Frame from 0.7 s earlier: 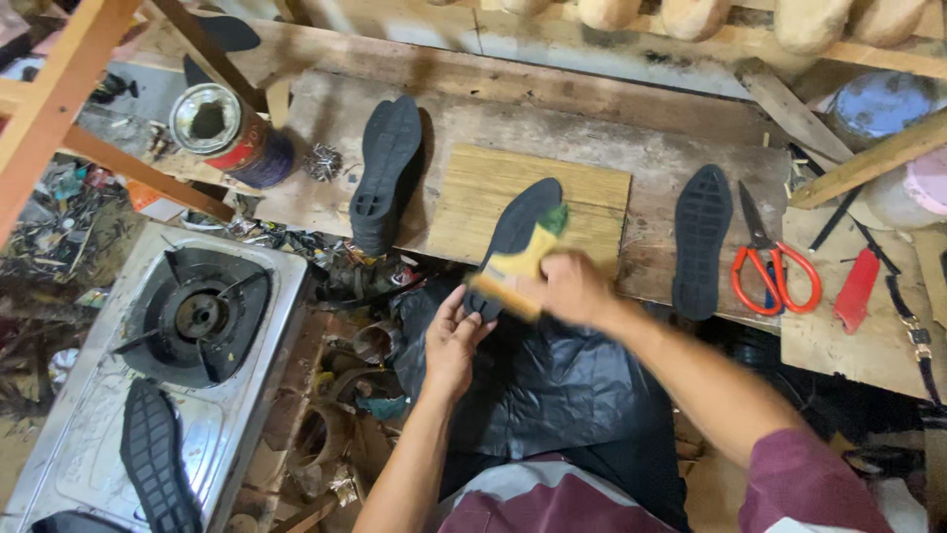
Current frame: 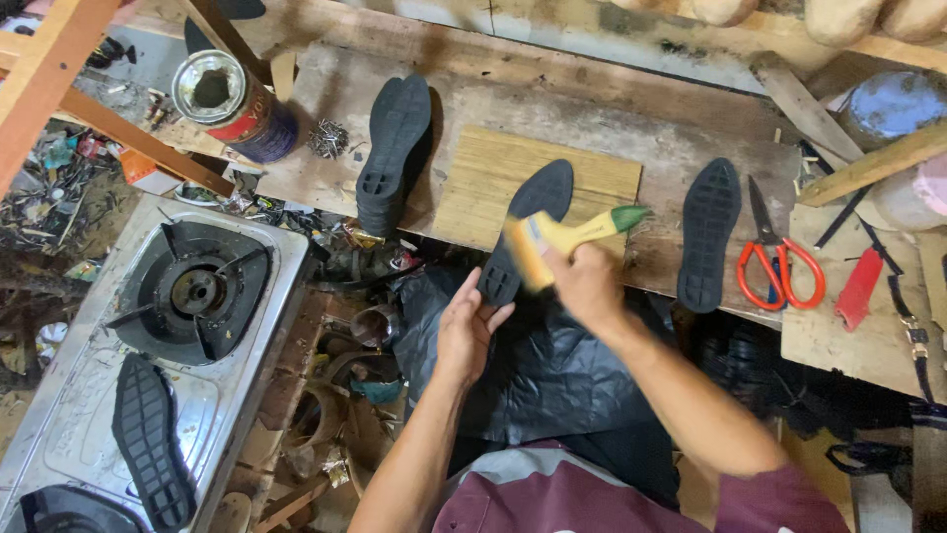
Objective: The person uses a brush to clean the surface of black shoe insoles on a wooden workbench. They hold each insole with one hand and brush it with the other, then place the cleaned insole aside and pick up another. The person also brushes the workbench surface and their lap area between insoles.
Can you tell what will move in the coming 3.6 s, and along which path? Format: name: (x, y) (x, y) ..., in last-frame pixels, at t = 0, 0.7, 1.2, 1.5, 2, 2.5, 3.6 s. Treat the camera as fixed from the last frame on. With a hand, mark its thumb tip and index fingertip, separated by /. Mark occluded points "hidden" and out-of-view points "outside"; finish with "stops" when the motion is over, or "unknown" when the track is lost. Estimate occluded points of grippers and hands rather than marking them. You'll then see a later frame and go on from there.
yellow brush with green handle tip: (562, 240) (531, 244) (500, 297) (569, 166) (576, 224) (521, 220) (546, 160)
black shoe insole: (525, 222) (531, 217) (532, 223) (529, 229) (527, 218) (499, 258) (515, 232)
left hand: (474, 293)/(480, 269) (474, 285)/(488, 266) (454, 279)/(487, 268) (487, 287)/(484, 266) (503, 302)/(485, 262) (466, 290)/(471, 276) (472, 290)/(476, 272)
right hand: (539, 261)/(552, 271) (527, 258)/(542, 257) (507, 306)/(517, 294) (552, 182)/(571, 200) (559, 237)/(566, 231) (518, 229)/(541, 233) (550, 189)/(554, 183)

